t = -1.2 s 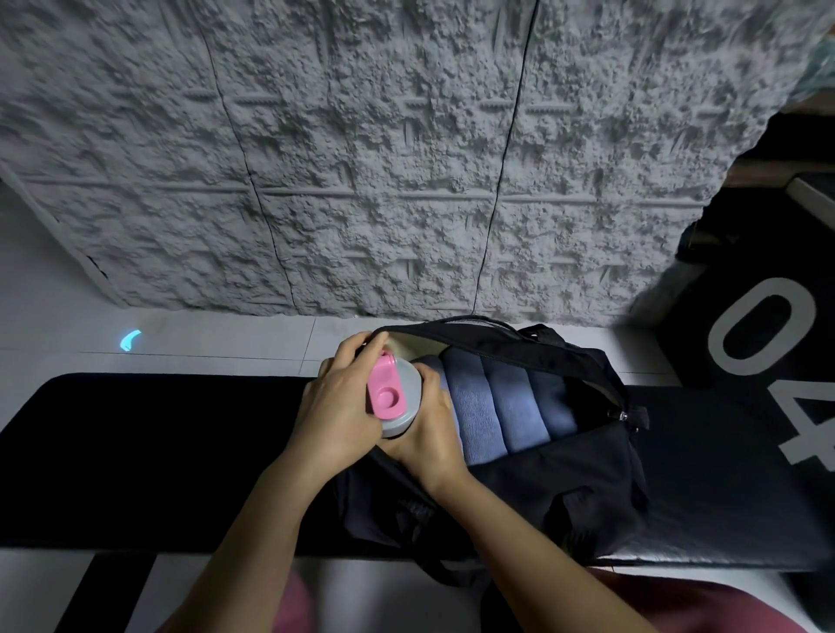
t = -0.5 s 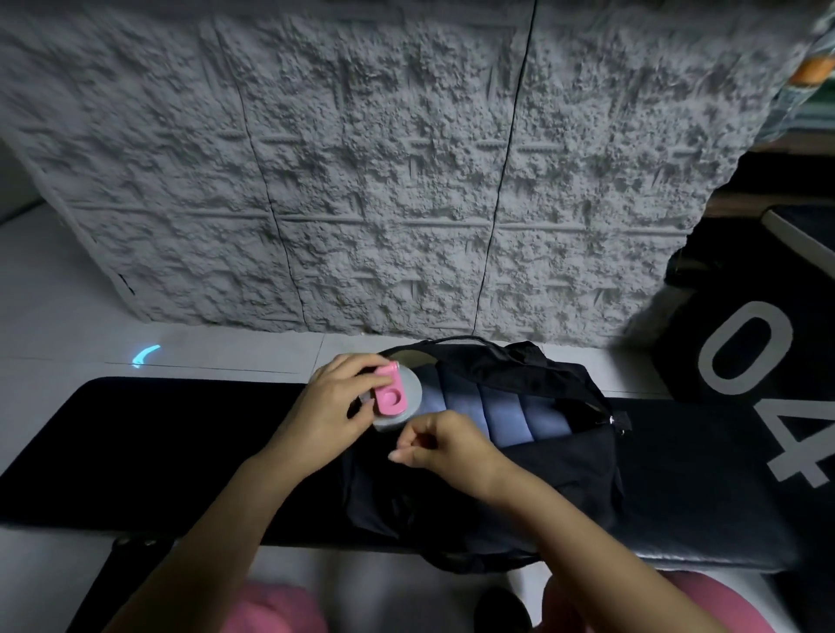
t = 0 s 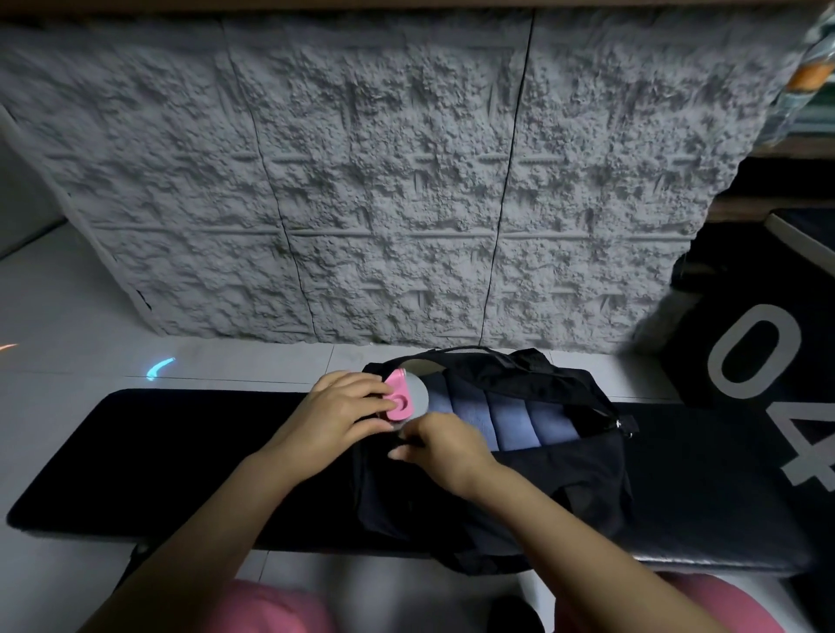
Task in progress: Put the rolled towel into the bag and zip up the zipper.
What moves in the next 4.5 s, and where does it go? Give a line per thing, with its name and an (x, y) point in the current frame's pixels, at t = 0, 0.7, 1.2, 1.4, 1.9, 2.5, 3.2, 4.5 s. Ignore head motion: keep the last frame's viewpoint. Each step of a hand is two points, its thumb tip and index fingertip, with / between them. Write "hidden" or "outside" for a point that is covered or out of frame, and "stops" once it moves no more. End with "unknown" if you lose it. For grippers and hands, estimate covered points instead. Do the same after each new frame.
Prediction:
shaker bottle with grey lid and pink cap: (403, 397) (339, 400) stops
black duffel bag: (493, 467) (488, 456) (491, 451) (485, 450) (476, 446) (434, 456) (431, 461) (431, 464)
left hand: (397, 422)/(399, 407) (390, 390)/(388, 402) (383, 383)/(393, 384) (372, 381)/(382, 381) (355, 374)/(366, 381) (311, 377)/(317, 384) (589, 448)/(577, 423) (550, 425)/(536, 418)
right hand: (389, 447)/(394, 442) (415, 404)/(430, 413) (588, 411)/(602, 423) (566, 412)/(584, 406) (568, 418)/(571, 412) (539, 417)/(534, 420) (573, 421)/(564, 417) (563, 429)/(589, 437)

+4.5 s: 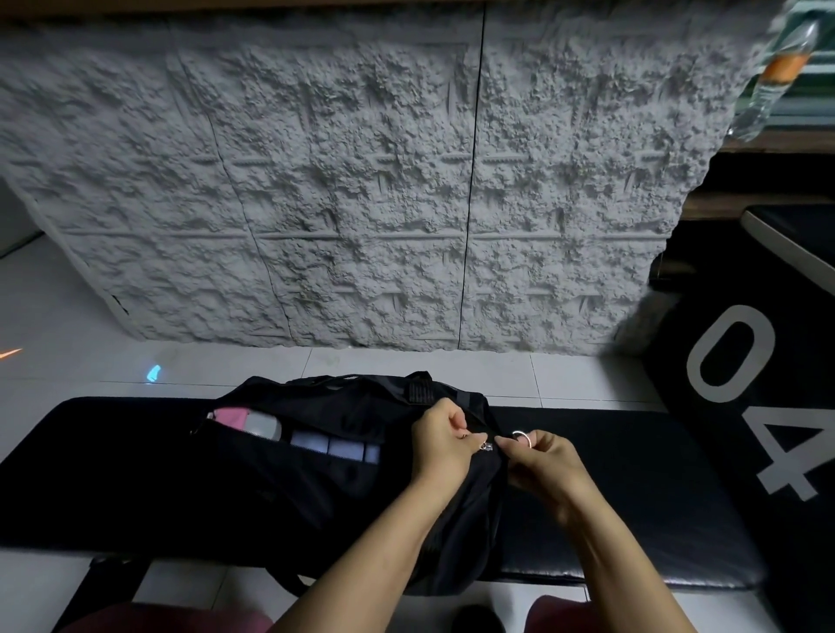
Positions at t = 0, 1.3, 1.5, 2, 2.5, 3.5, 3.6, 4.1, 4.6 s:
left hand: (483, 437)/(463, 430) (349, 431)/(331, 429) (322, 425)/(303, 425) (261, 410)/(235, 411) (218, 406)/(179, 409) (202, 411)/(194, 411) (211, 409)/(213, 404) (307, 450)/(309, 414) (331, 396)/(324, 396)
right hand: (495, 441)/(518, 450) (504, 438)/(526, 446) (504, 438)/(526, 447) (507, 441)/(524, 449) (509, 444)/(523, 449) (507, 445)/(524, 458) (506, 444)/(519, 449) (421, 484)/(428, 433) (418, 450)/(433, 435)

